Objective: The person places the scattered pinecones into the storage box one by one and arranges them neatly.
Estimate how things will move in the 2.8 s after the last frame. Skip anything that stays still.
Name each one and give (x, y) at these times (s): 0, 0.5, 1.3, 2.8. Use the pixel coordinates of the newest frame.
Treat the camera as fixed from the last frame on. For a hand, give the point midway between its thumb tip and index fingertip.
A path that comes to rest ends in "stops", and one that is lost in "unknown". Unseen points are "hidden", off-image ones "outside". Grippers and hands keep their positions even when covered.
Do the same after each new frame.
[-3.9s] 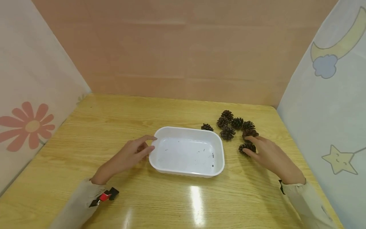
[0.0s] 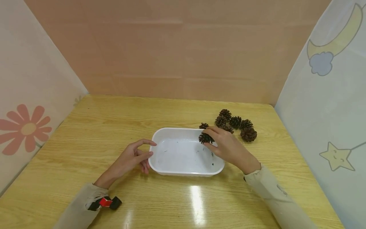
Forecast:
dark brown pinecone: (206, 138) (203, 144) (204, 147) (201, 147)
right hand: (206, 139) (204, 144) (204, 147) (208, 123)

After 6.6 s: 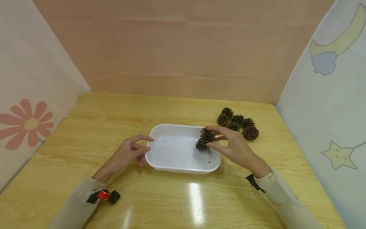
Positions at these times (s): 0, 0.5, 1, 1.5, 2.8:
small brown pinecone: (208, 135) (207, 144) (205, 150) (203, 154) (207, 159)
right hand: (210, 138) (210, 147) (207, 153) (204, 156) (215, 150)

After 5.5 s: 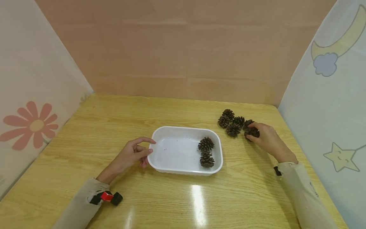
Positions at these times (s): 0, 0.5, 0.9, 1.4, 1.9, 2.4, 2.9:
round reddish-brown pinecone: (252, 133) (250, 132) (247, 128) (241, 126) (232, 125) (215, 126) (203, 128)
right hand: (252, 133) (249, 131) (247, 127) (240, 124) (230, 124) (214, 127) (202, 128)

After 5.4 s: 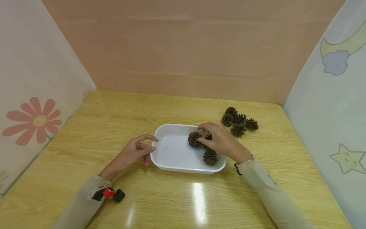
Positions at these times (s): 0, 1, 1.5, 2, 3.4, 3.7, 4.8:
spiky brown pinecone: (238, 130) (238, 130) (238, 130) (239, 128) (237, 129) (237, 128) (229, 127)
right hand: (200, 136) (221, 132) (237, 125) (240, 128) (239, 129) (239, 128) (232, 126)

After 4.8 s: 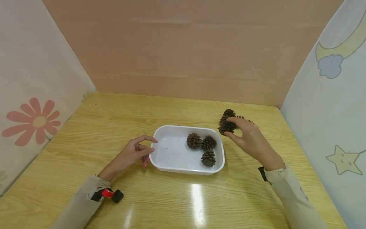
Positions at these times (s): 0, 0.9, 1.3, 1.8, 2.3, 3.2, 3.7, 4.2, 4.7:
spiky brown pinecone: (227, 128) (210, 137) (202, 146) (198, 152) (198, 154) stops
right hand: (230, 127) (212, 139) (202, 148) (199, 153) (199, 154) (204, 148) (212, 141) (232, 127) (246, 122)

